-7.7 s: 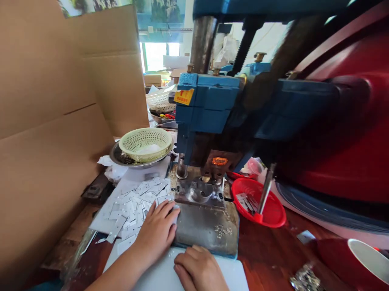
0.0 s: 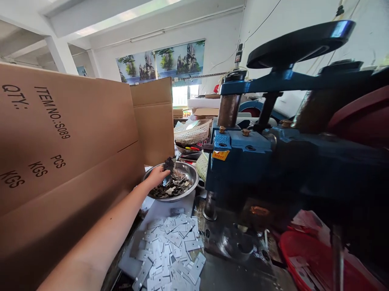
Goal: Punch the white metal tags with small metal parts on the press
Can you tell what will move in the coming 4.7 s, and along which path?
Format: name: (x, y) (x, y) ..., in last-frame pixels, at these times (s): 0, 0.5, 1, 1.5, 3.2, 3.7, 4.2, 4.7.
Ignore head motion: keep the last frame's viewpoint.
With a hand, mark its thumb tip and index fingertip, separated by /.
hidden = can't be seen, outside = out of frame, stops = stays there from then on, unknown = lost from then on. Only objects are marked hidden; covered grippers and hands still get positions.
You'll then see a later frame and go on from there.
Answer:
handful of flat metal plates: (168, 166) (199, 231) (222, 267) (221, 279) (210, 283) stops
left hand: (171, 171)/(171, 172) (200, 235)/(202, 230) (227, 282)/(229, 268) (221, 287)/(225, 269) outside outside outside outside/(253, 269)

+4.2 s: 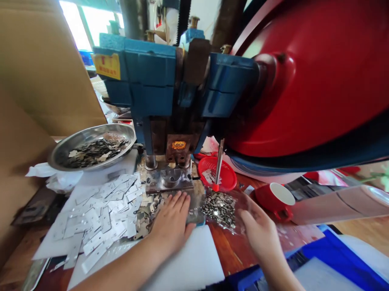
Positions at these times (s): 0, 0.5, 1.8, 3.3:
clear plastic tray of small metal parts: (227, 216) (193, 204) hidden (239, 215)
left hand: (192, 222)/(191, 198) (189, 218)/(181, 188) (183, 210)/(179, 187) (141, 210)/(149, 205)

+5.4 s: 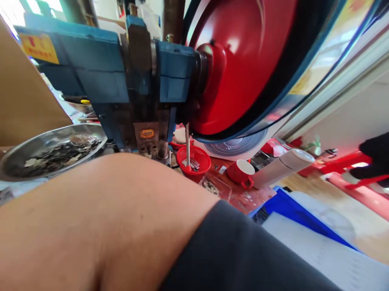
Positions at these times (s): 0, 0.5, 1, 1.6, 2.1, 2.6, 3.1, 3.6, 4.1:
white metal tag: hidden hidden (110, 192) (144, 182) (146, 175) (147, 170) (148, 165) stops

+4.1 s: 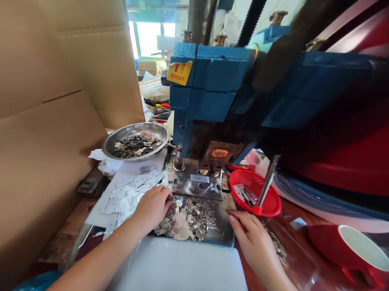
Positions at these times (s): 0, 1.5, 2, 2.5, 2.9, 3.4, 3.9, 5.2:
left hand: (169, 201)/(171, 200) (184, 190)/(190, 189) (184, 190)/(187, 187) (184, 186)/(186, 182) (184, 181)/(185, 179) (195, 175)/(197, 174) (192, 176)/(196, 172) (159, 187)/(162, 187)
right hand: (230, 216)/(225, 214) (217, 202)/(215, 194) (221, 201)/(217, 195) (213, 183)/(210, 182) (201, 181)/(198, 178) (206, 187)/(203, 178) (200, 185)/(199, 177) (208, 175)/(209, 177)

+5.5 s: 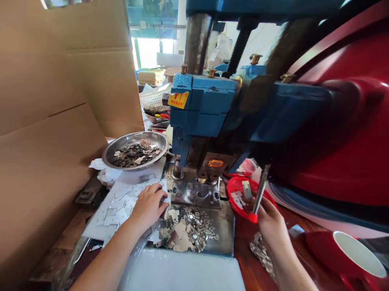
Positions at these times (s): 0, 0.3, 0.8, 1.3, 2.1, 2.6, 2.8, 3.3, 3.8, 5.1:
white metal tag: hidden hidden hidden hidden (167, 188) (196, 205) (201, 192) hidden hidden (199, 186)
left hand: (166, 202)/(167, 198) (166, 202)/(166, 200) (166, 198)/(165, 201) (159, 191)/(162, 190) (165, 196)/(165, 187) (191, 211)/(197, 202) (196, 198)/(199, 189) (192, 184)/(196, 178) (197, 183)/(200, 173) (188, 203)/(190, 201)
right hand: (251, 200)/(250, 195) (224, 217)/(219, 215) (218, 215)/(214, 218) (205, 191)/(198, 185) (214, 207)/(210, 200) (204, 204)/(201, 202) (208, 197)/(204, 194) (205, 184)/(205, 180) (205, 183)/(202, 178) (218, 207)/(214, 207)

